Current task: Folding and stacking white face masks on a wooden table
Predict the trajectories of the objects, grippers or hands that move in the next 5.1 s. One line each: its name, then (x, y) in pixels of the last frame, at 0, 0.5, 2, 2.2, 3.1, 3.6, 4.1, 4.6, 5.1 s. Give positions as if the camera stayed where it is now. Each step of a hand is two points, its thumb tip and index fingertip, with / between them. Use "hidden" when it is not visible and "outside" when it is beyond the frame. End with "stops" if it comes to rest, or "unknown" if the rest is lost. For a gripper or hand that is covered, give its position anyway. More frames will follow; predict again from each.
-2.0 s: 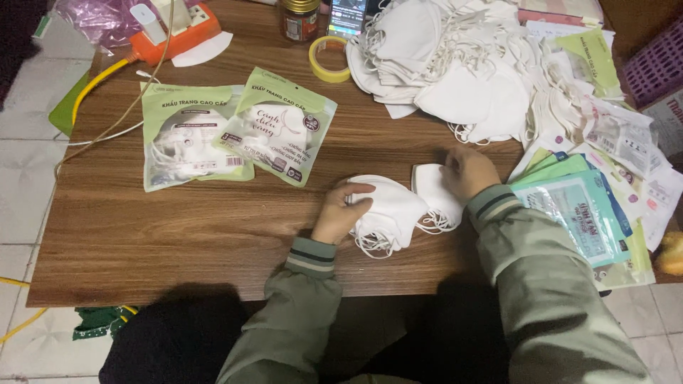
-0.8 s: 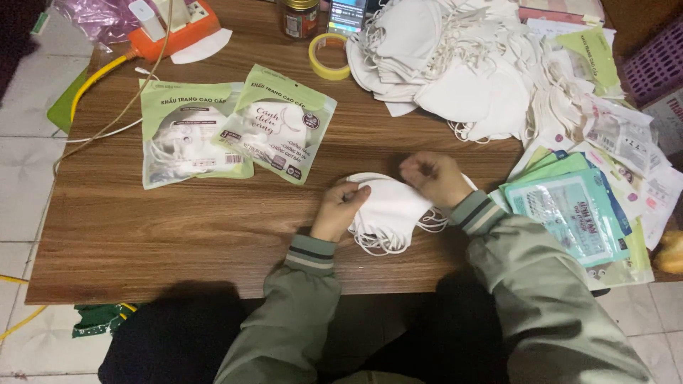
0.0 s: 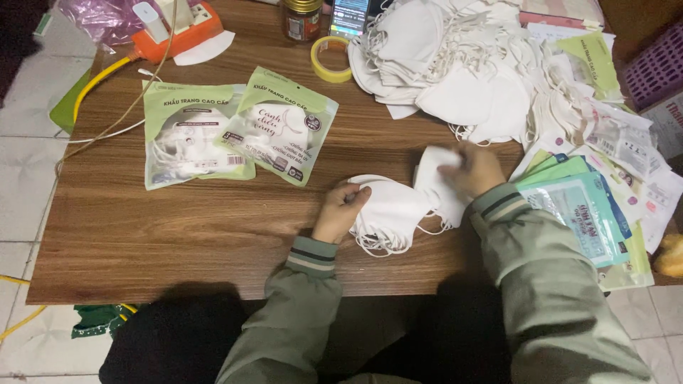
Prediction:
white face mask: (440, 179) (408, 206) (393, 204) (393, 204) (393, 204) (393, 204) hidden hidden hidden
white face mask: hidden hidden (435, 189) (436, 183) (432, 180) (444, 173) (399, 206) (387, 203) (394, 202)
left hand: (370, 188)/(368, 192) (368, 186)/(371, 191) (373, 188)/(370, 190) (373, 188)/(371, 190) (371, 189)/(370, 190) (372, 190)/(370, 191) (357, 180)/(371, 190) (375, 190)/(372, 190) (372, 189)/(370, 191)
right hand: (443, 168)/(451, 159) (397, 198)/(401, 191) (441, 179)/(446, 173) (446, 168)/(450, 162) (439, 181)/(442, 172) (458, 164)/(458, 159) (404, 199)/(403, 193) (398, 199)/(396, 191) (437, 184)/(445, 156)

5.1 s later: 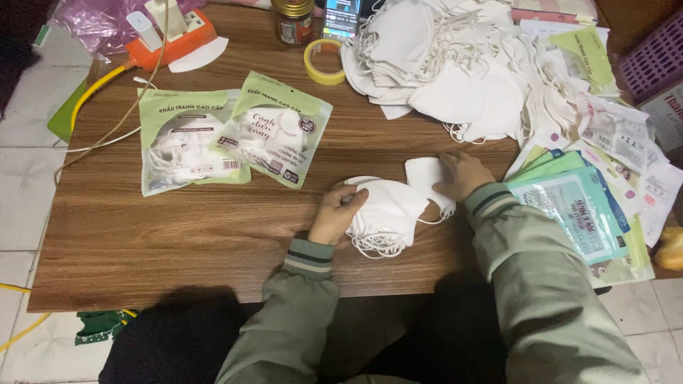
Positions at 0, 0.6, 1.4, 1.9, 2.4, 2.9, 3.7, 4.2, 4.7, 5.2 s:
stack of white face masks: (382, 223) (382, 223) (382, 223) (382, 223) (382, 223) (382, 223) (382, 223) (382, 223) (422, 181) (440, 168)
bundle of white face masks: hidden hidden hidden hidden (371, 187) (359, 181) (370, 203) (339, 172) (335, 173) (365, 196)
white face mask: (428, 179) (429, 180) (390, 206) (383, 200) (376, 188) (369, 182) hidden hidden hidden hidden
white face mask: hidden hidden (433, 173) (433, 173) (433, 173) (436, 185) (422, 213) (354, 171) (346, 171) (377, 193)
left hand: (367, 191)/(364, 194) (367, 190)/(366, 191) (364, 189)/(367, 185) (353, 183)/(358, 177) (346, 179)/(347, 169) (326, 170)/(333, 158) (357, 185)/(373, 171) (295, 162)/(309, 150) (298, 158)/(305, 148) (339, 178)/(348, 173)
right hand: (433, 185)/(440, 156) (442, 181)/(444, 175) (400, 202)/(401, 196) (394, 198)/(396, 194) (427, 183)/(437, 151) (439, 176)/(443, 164) (400, 185)/(398, 180) (395, 166)/(397, 157) (398, 201)/(388, 178) (425, 175)/(434, 148)

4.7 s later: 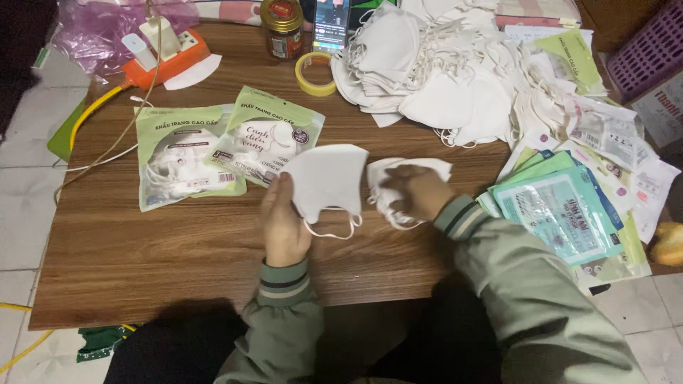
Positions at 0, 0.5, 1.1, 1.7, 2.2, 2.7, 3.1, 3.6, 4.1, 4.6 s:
stack of white face masks: (406, 187) (413, 174) stops
bundle of white face masks: (326, 181) (358, 203) (361, 202) (352, 205) (366, 210) (368, 208) (368, 208) (364, 206) (348, 207) (366, 211)
white face mask: (327, 180) (362, 200) (362, 199) hidden hidden hidden hidden hidden hidden hidden
white face mask: hidden hidden (425, 178) (383, 212) (374, 210) (370, 206) (371, 205) (367, 204) hidden hidden
white face mask: hidden hidden hidden hidden hidden hidden (421, 177) (425, 177) (385, 201) (374, 208)
left hand: (288, 169)/(295, 158) (331, 186)/(341, 181) (335, 185)/(343, 184) (340, 186)/(354, 181) (342, 187)/(356, 182) (343, 189)/(353, 182) (345, 188)/(352, 182) (344, 187)/(351, 180) (340, 187)/(348, 180) (351, 190)/(358, 184)
right hand: (391, 206)/(381, 185) (417, 180)/(425, 153) (428, 178)/(434, 164) (385, 194)/(381, 189) (371, 193)/(372, 191) (384, 177)/(385, 171) (417, 177)/(424, 152) (426, 167)/(438, 153) (379, 187)/(387, 180) (365, 198)/(373, 189)

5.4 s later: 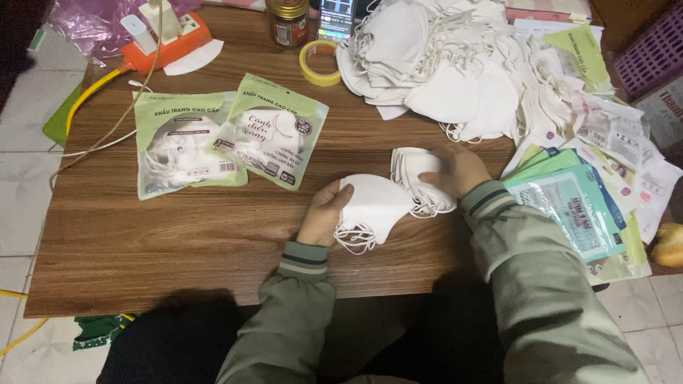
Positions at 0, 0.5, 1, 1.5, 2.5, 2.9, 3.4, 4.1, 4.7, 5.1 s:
bundle of white face masks: (372, 207) (366, 201) (368, 206) (367, 201) (365, 204) (369, 210) (371, 208) (369, 206) (363, 200) (355, 204)
white face mask: (425, 174) (428, 164) (374, 203) (369, 198) (367, 200) hidden hidden hidden hidden hidden
white face mask: hidden hidden hidden (422, 174) (420, 173) (377, 209) (376, 205) (374, 204) (366, 197) hidden
white face mask: hidden hidden hidden hidden hidden hidden (423, 175) (424, 175) (424, 163) (397, 193)
left hand: (353, 186)/(358, 181) (346, 182)/(351, 176) (347, 183)/(358, 177) (346, 185)/(343, 165) (348, 182)/(355, 177) (359, 185)/(360, 183) (352, 184)/(354, 183) (351, 182)/(353, 182) (337, 177)/(343, 176) (345, 179)/(351, 177)
right hand: (419, 177)/(431, 153) (441, 139)/(449, 131) (373, 183)/(376, 177) (417, 161)/(418, 143) (422, 156)/(425, 150) (368, 193)/(371, 187) (419, 178)/(428, 154) (428, 168)/(434, 156) (437, 136)/(443, 133) (400, 170)/(403, 161)

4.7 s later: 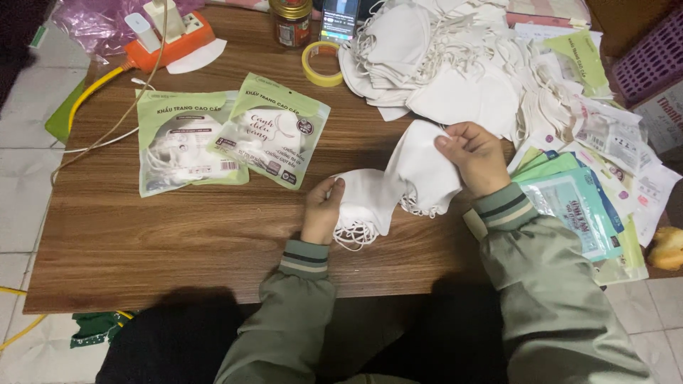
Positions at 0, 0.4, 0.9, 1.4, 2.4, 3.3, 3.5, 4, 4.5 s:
white face mask: (426, 165) (398, 195) (378, 206) (377, 202) (373, 199) hidden hidden hidden hidden
white face mask: hidden hidden hidden (418, 176) (430, 172) (378, 204) stops
left hand: (339, 178)/(345, 177) (347, 180)/(353, 178) (354, 182)/(361, 181) (356, 181)/(359, 180) (352, 192)/(357, 182) (358, 188)/(359, 188) (355, 186)/(357, 186) (353, 185)/(356, 188) (350, 186)/(353, 190)
right hand: (438, 139)/(445, 136) (401, 171)/(405, 162) (375, 187)/(377, 179) (411, 165)/(411, 158) (439, 152)/(445, 146) (385, 178)/(385, 170) (412, 175)/(417, 152) (415, 181)/(428, 156) (434, 165)/(437, 160)

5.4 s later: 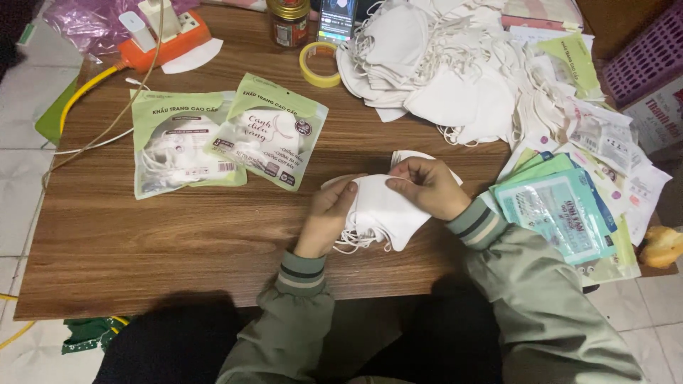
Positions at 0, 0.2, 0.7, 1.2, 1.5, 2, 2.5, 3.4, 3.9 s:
bundle of white face masks: (359, 209) (361, 209) (375, 205) (369, 208) (366, 209) (365, 208) (360, 211) (371, 208) (371, 208)
white face mask: (388, 208) (386, 209) (379, 202) (373, 204) (371, 205) (370, 204) hidden hidden hidden
white face mask: hidden hidden hidden (419, 176) (417, 179) (433, 170) (365, 205) (375, 205) (376, 205)
left hand: (355, 185)/(368, 176) (359, 186)/(373, 177) (349, 183)/(362, 174) (347, 182)/(357, 180) stops
right hand: (388, 185)/(388, 178) (384, 186)/(385, 178) (409, 159)/(409, 158) (414, 180)/(424, 160) (419, 178)/(423, 170) (443, 158)/(437, 151) (372, 195)/(370, 187) (417, 183)/(428, 157) (425, 180)/(436, 148)

